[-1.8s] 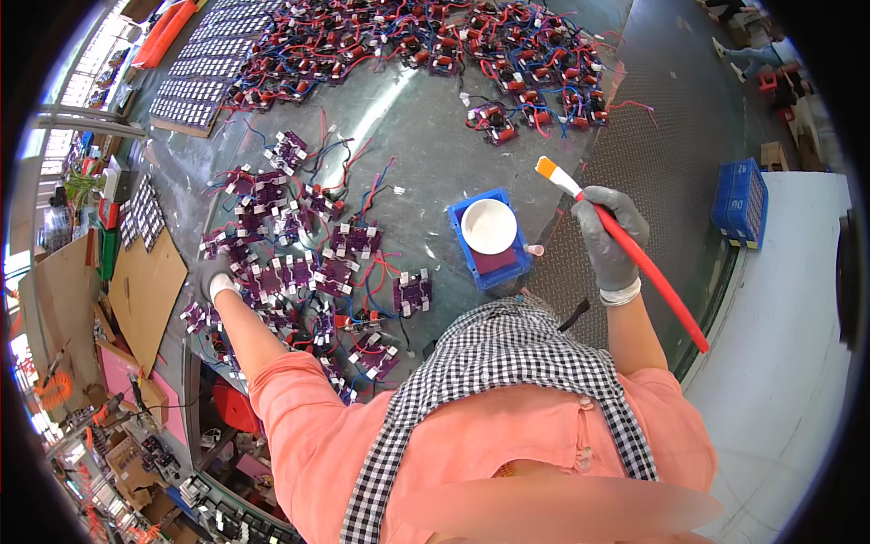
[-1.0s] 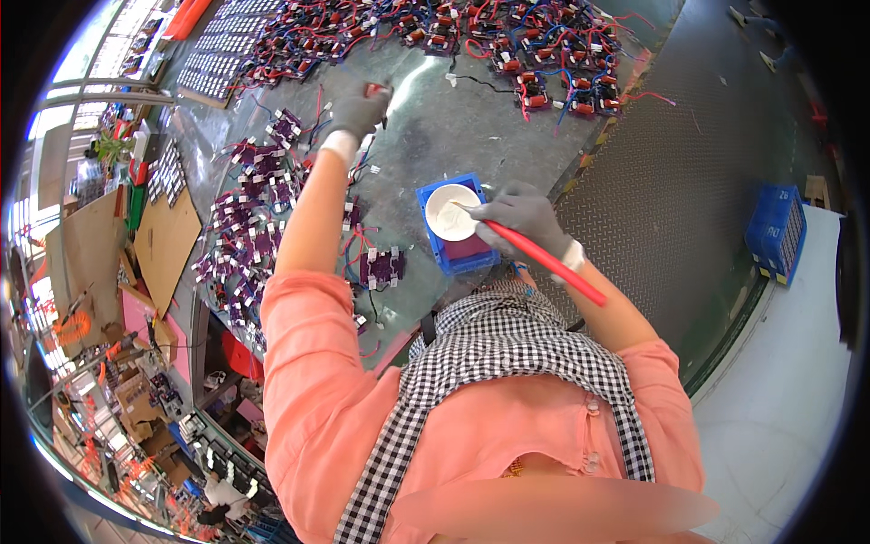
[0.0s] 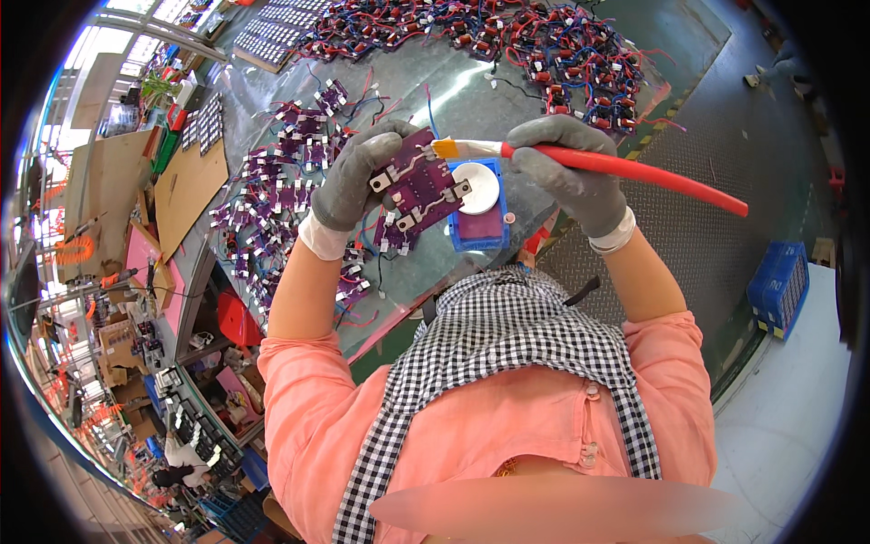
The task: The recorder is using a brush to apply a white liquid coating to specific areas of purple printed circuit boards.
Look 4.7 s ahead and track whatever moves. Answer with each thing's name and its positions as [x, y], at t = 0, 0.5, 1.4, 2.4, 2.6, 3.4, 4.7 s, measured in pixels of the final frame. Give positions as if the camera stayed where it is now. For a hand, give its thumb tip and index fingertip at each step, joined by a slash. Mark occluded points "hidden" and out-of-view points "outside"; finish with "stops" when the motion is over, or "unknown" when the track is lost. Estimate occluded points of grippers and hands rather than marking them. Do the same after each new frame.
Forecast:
red-handled brush: [598, 163] [595, 177] [552, 181] [528, 222] [501, 209] [608, 192] [564, 137]
purple wired circuit board: [419, 182] [395, 175] [354, 137] [343, 116] [357, 104] [399, 166] [399, 166]
purple wired circuit board: [484, 45] [484, 45] [484, 45] [484, 45] [484, 45] [482, 41] [380, 169]
left hand: [395, 139]/[424, 144] [362, 128]/[396, 126] [336, 177]/[333, 131] [314, 167]/[315, 109] [317, 149]/[323, 104] [469, 65]/[486, 57] [362, 141]/[380, 133]
right hand: [528, 151]/[520, 135] [519, 175]/[512, 164] [471, 153]/[479, 134] [452, 190]/[450, 181] [435, 195]/[438, 174] [563, 161]/[568, 152] [505, 128]/[498, 118]

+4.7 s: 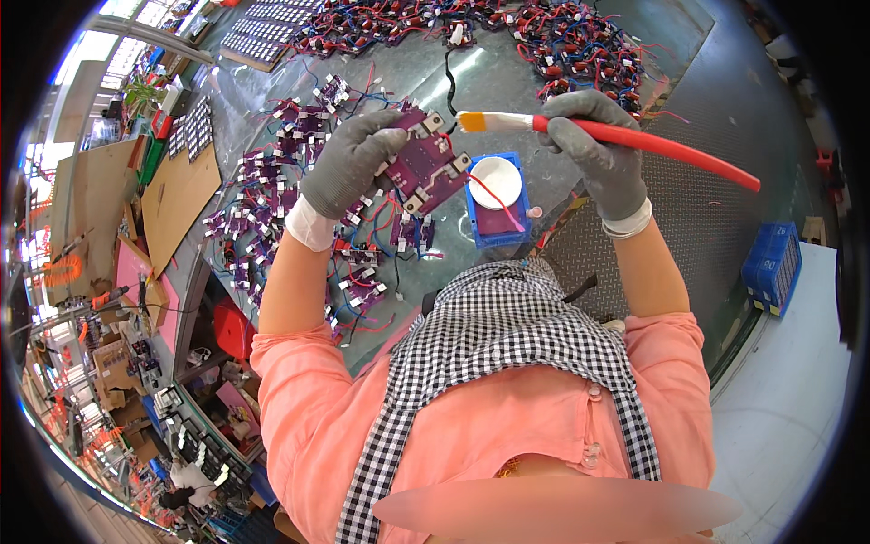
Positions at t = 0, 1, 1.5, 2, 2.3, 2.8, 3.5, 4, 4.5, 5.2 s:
red-handled brush: [616, 135] [613, 170] [601, 157] [547, 212] [566, 201] [552, 204] [578, 230] [668, 257] [734, 221] [734, 192]
small blue plastic tray: [498, 203] [498, 203] [498, 203] [498, 203] [498, 203] [498, 203] [498, 203] [498, 203] [540, 163] [571, 139]
white cup of coating: [495, 182] [495, 182] [495, 182] [495, 182] [495, 182] [495, 182] [495, 182] [495, 182] [551, 145] [584, 124]
purple wired circuit board: [423, 162] [409, 173] [398, 179] [379, 133] [393, 126] [394, 118] [399, 114] [416, 120] stops
purple wired circuit board: hidden hidden hidden hidden hidden hidden hidden [554, 64] [554, 64] [482, 69]
left hand: [398, 132]/[411, 124] [375, 149]/[389, 138] [364, 155]/[378, 143] [364, 153]/[358, 151] [382, 149]/[368, 138] [382, 144]/[363, 134] [379, 123]/[375, 108] [439, 193]/[425, 182] [509, 162]/[506, 148] [486, 77]/[471, 65]
right hand: [560, 123]/[551, 112] [535, 175]/[529, 163] [516, 156]/[512, 149] [518, 186]/[517, 175] [497, 157]/[504, 144] [489, 152]/[493, 143] [517, 186]/[525, 177] [642, 199]/[649, 189] [711, 175]/[716, 169] [711, 163]/[715, 153]

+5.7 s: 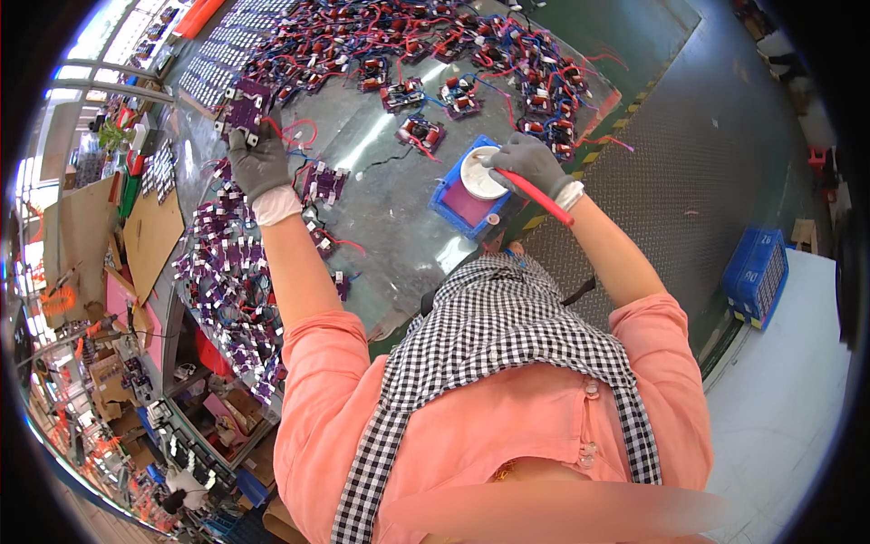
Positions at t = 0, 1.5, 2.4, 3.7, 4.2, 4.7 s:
red-handled brush: [527, 189] [510, 115] [550, 38] [571, 148] [555, 150] [533, 185]
purple wired circuit board: [245, 110] [410, 93] [381, 188] [389, 152] [350, 183] [309, 228]
left hand: [236, 128]/[235, 117] [383, 118]/[366, 112] [353, 167]/[354, 151] [370, 177]/[349, 171] [348, 195]/[324, 191] [325, 223]/[302, 219]
right hand: [497, 174]/[492, 163] [446, 95]/[453, 58] [484, 92]/[474, 91] [487, 141]/[492, 120] [464, 150]/[466, 131] [448, 204]/[442, 181]

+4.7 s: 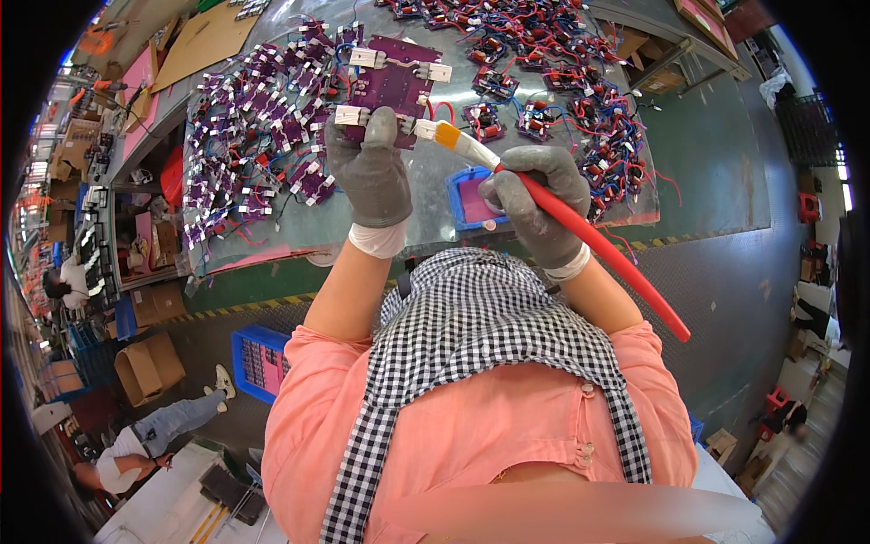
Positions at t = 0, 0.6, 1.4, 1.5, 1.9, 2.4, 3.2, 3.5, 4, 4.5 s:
red-handled brush: [571, 220] [607, 203] [549, 250] [553, 252] [629, 231] [679, 145] [688, 187] [583, 212] [626, 223] [625, 235]
purple wired circuit board: [391, 92] [363, 185] stops
purple wired circuit board: [493, 84] [493, 84] [507, 89] [496, 86] [437, 22] [477, 118] [474, 106] [417, 57] [457, 83] [475, 80]
left hand: [382, 115]/[365, 98] [349, 180]/[347, 168] [521, 103]/[499, 72] [512, 100]/[491, 70] [421, 13]/[438, 17] [454, 97]/[479, 77] [437, 35]/[483, 62] [393, 70]/[413, 46] [440, 115]/[447, 63] [455, 124]/[447, 50]
right hand: [493, 181]/[504, 159] [554, 161]/[555, 150] [539, 214]/[542, 207] [543, 214]/[546, 205] [603, 193]/[600, 184] [607, 106]/[601, 94] [612, 149]/[614, 136] [551, 179]/[548, 175] [573, 168]/[585, 154] [565, 179]/[579, 165]

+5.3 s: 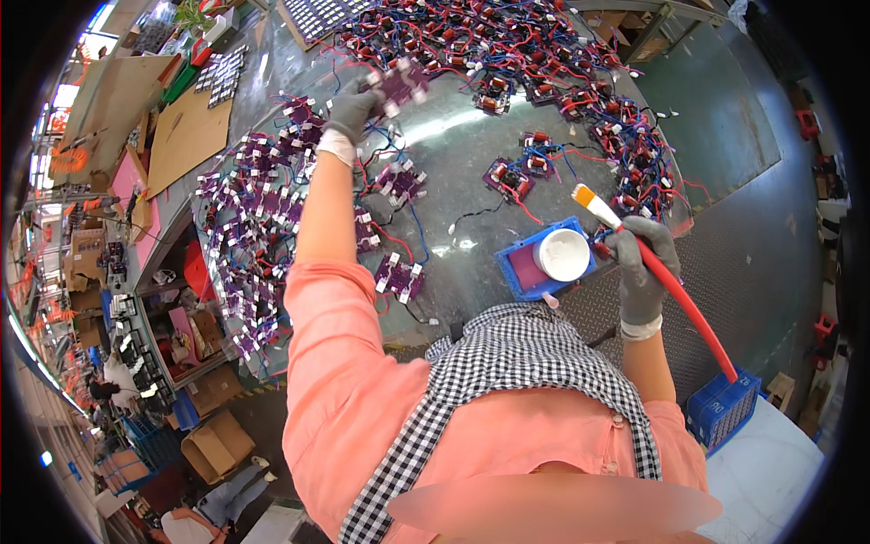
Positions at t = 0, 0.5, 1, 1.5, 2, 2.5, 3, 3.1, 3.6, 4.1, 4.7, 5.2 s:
red-handled brush: [663, 273] [649, 288] [621, 296] [699, 276] [711, 294] [703, 288] [594, 265] [592, 265] [624, 282] [652, 306] [639, 329] [631, 305]
purple wired circuit board: [397, 86] [382, 130] [382, 130] [382, 130] [382, 130] [382, 130] hidden hidden hidden hidden hidden hidden
purple wired circuit board: [508, 180] [519, 177] [463, 154] [542, 285] [557, 314] [555, 316] [457, 206] [455, 207] [487, 247] [520, 251] [527, 231] [479, 141]
left hand: [381, 98]/[383, 86] [517, 169]/[493, 146] [470, 148]/[462, 141] [488, 200]/[516, 200] [479, 201]/[535, 218] [477, 220]/[520, 216] [388, 210]/[416, 158] [397, 217]/[419, 164] [435, 234]/[454, 173] [452, 269]/[446, 181] [456, 251]/[443, 168] [435, 162]/[433, 109]
right hand: [620, 237]/[625, 225] [616, 244]/[616, 234] [595, 257]/[598, 247] [630, 263]/[629, 250] [650, 287]/[650, 281] [639, 271]/[638, 262] [573, 242]/[572, 237] [572, 242]/[572, 236] [604, 246]/[610, 235] [596, 262]/[610, 254] [584, 295]/[596, 280] [571, 268]/[579, 258]

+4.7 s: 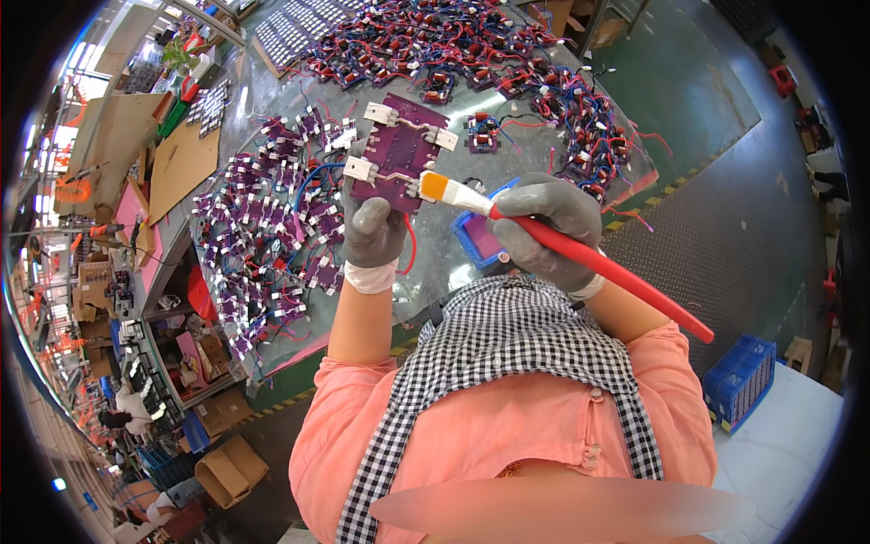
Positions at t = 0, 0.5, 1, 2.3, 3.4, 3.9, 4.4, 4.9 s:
red-handled brush: [574, 250] [566, 232] [608, 238] [617, 171] [578, 208] [589, 222] [583, 227] [583, 248]
purple wired circuit board: [401, 152] [365, 100] [358, 151] [372, 141] [372, 141] [372, 141] [372, 141] hidden
purple wired circuit board: [483, 133] [483, 133] [483, 133] [459, 191] [420, 157] [424, 167] [421, 164] [403, 166]
left hand: [372, 201]/[365, 141] [355, 135]/[356, 97] [349, 147]/[347, 137] [433, 158]/[454, 158] [388, 178]/[412, 153] [408, 190]/[401, 153] [410, 193]/[400, 157] [395, 193]/[382, 162]
right hand: [503, 223]/[508, 203] [495, 207]/[497, 193] [557, 200]/[563, 190] [540, 165]/[537, 157] [538, 194]/[538, 190] [520, 189]/[523, 175] [513, 189]/[520, 177] [500, 224]/[506, 209]

